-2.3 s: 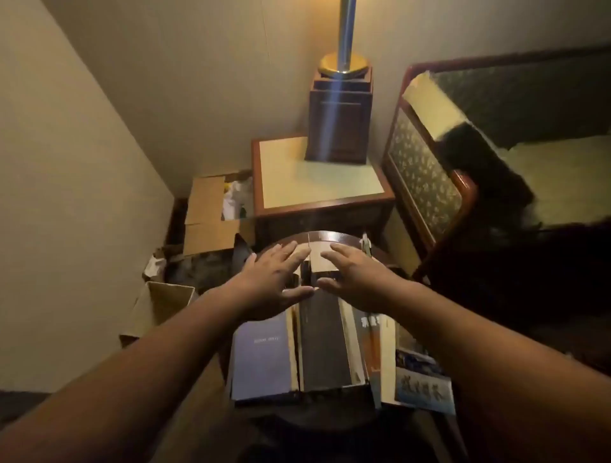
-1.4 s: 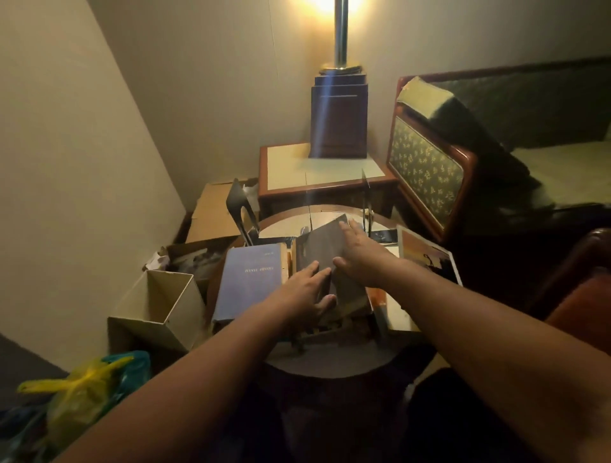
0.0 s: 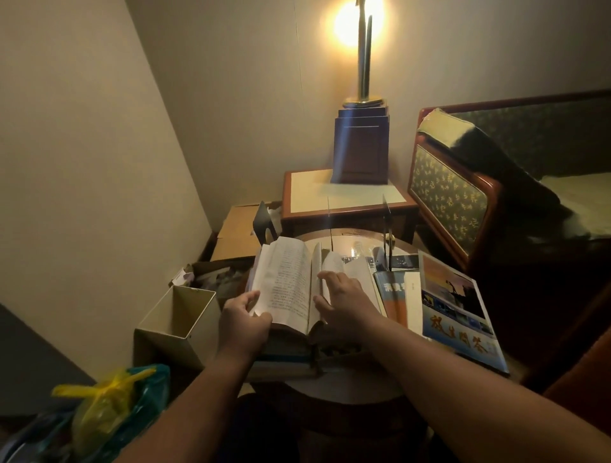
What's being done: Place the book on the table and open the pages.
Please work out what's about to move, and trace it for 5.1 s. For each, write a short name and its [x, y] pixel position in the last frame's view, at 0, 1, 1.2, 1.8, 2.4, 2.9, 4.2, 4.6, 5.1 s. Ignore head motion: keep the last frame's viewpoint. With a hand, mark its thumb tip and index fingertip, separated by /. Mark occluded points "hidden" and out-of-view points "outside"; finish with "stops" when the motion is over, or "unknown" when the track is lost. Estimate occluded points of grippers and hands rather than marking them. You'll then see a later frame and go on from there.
left hand: [267, 310]/[256, 287] [298, 298]/[298, 282] [314, 327]/[306, 277] [303, 303]/[311, 292] [269, 324]/[293, 292] [303, 302]/[297, 269] [307, 317]/[298, 284] [313, 288]/[299, 266] [298, 279]/[284, 255]
right hand: [312, 296]/[318, 270] [316, 295]/[325, 271] [313, 300]/[324, 273] [321, 291]/[321, 272] [317, 312]/[321, 283] [314, 314]/[323, 286] [315, 318]/[323, 285] stops

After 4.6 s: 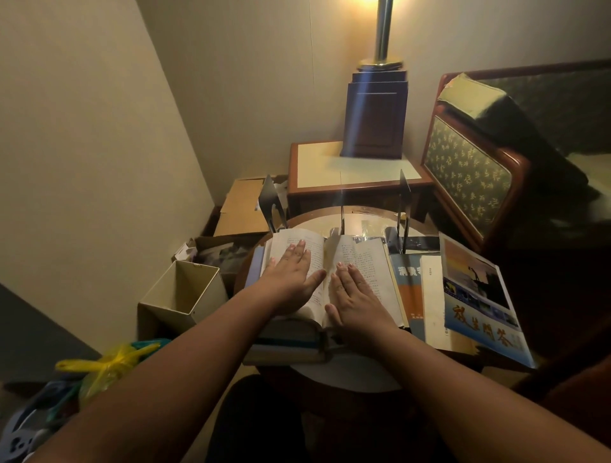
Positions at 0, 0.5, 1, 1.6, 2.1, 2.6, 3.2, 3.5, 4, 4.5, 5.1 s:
left hand: [323, 272]/[308, 246] [307, 260]/[291, 234] [306, 267]/[290, 240] [288, 256]/[291, 233] [298, 255]/[297, 245] [297, 274]/[299, 244] [298, 282]/[299, 258] [298, 281]/[297, 254] [309, 242]/[306, 224] [308, 255]/[306, 231] [295, 304]/[294, 270]
right hand: [326, 300]/[334, 267] [329, 301]/[336, 267] [335, 292]/[344, 273] [304, 269]/[313, 266] [296, 286]/[297, 272] [301, 287]/[300, 267] [300, 292]/[306, 263] [308, 289]/[315, 263] [308, 287]/[316, 263] [308, 289]/[315, 263] [307, 291]/[315, 266]

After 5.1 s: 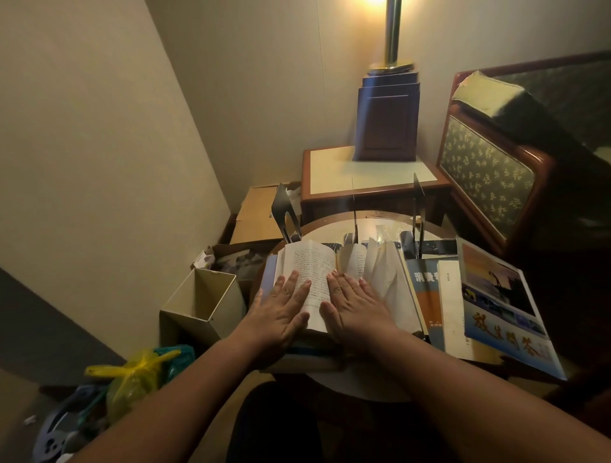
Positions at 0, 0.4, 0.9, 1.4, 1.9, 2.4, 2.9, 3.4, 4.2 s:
left hand: [309, 312]/[308, 277] [320, 273]/[318, 247] [315, 270]/[311, 247] [316, 271]/[311, 247] [331, 287]/[348, 255] [362, 317]/[359, 272] stops
right hand: [322, 299]/[329, 273] [322, 298]/[330, 272] [346, 299]/[358, 255] [390, 300]/[399, 270] [378, 322]/[362, 275] [358, 305]/[371, 278] [348, 264]/[363, 247] [353, 282]/[361, 259] [353, 274]/[362, 253]

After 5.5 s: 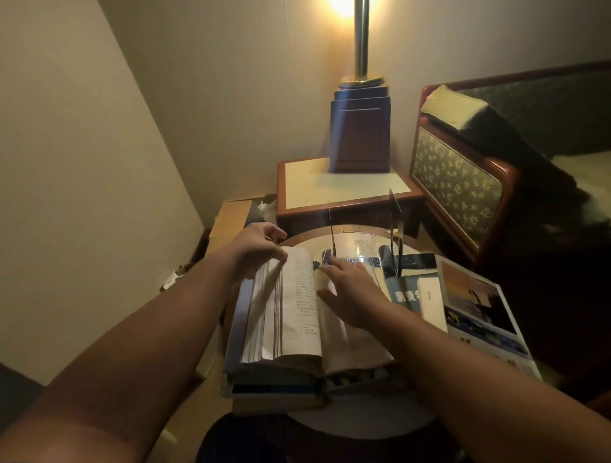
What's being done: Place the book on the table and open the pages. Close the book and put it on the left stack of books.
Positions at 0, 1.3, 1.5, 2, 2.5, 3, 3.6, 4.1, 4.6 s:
thick dark-covered book: [318, 310] [350, 327] [366, 325] [368, 328] [322, 300] [282, 225] [277, 222] [281, 232] [285, 235]
left hand: [289, 258]/[287, 238] [355, 301]/[337, 272] [360, 290]/[346, 263] [348, 287]/[349, 273] [305, 266]/[305, 245] [254, 200]/[250, 171] [260, 202]/[262, 175] [264, 221]/[265, 195] [268, 226]/[273, 201]
right hand: [318, 288]/[318, 265] [374, 301]/[360, 279] [381, 314]/[364, 280] [371, 304]/[356, 280] [351, 296]/[342, 282] [336, 324]/[340, 295] [338, 321]/[341, 288] stops

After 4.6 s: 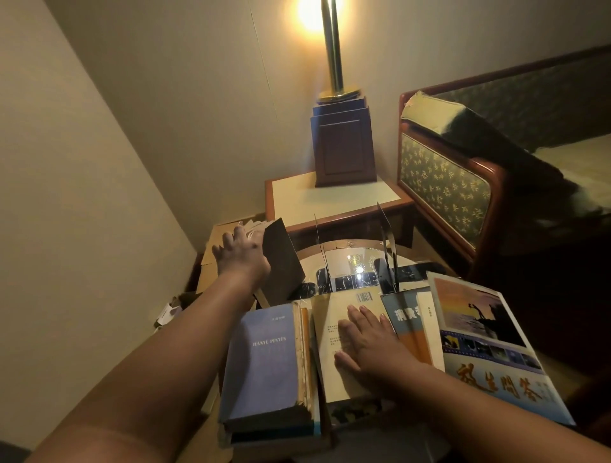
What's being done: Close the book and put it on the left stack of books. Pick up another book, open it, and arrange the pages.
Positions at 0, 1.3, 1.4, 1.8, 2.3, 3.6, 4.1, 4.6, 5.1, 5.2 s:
booklet with sunset and blue cover: [489, 345] [476, 348] [476, 350] [475, 351] [396, 325] [378, 349] [415, 342] stops
left hand: [255, 255]/[258, 228] [317, 338]/[310, 307] [317, 339]/[310, 308] [317, 338]/[311, 308] [313, 333]/[308, 308] [304, 323]/[301, 299] [363, 325]/[364, 292] [365, 334]/[358, 301] [349, 329]/[349, 298] [350, 328]/[352, 300]
right hand: [334, 351]/[337, 314] [467, 322]/[486, 286] [462, 320]/[482, 282] [458, 308]/[473, 260] [387, 281]/[403, 238] [372, 279]/[364, 254] [455, 281]/[445, 268] [435, 323]/[428, 315] [348, 339]/[366, 308] [354, 337]/[365, 307]

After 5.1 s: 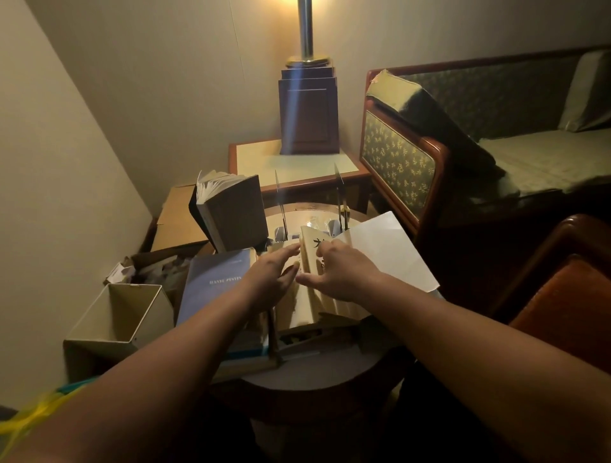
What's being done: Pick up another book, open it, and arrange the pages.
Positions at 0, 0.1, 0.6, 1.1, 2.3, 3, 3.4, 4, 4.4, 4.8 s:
left hand: [298, 267]/[301, 242] [300, 266]/[303, 244] [320, 270]/[320, 254] [320, 277]/[318, 260] [374, 295]/[365, 258] [373, 297]/[358, 253] stops
right hand: [297, 274]/[315, 251] [302, 273]/[315, 250] [359, 257]/[355, 235] [364, 269]/[362, 266] [388, 285]/[380, 265] [360, 266]/[370, 248] [354, 252]/[364, 233] [375, 302]/[375, 270] [368, 264]/[372, 244] [367, 272]/[373, 246]

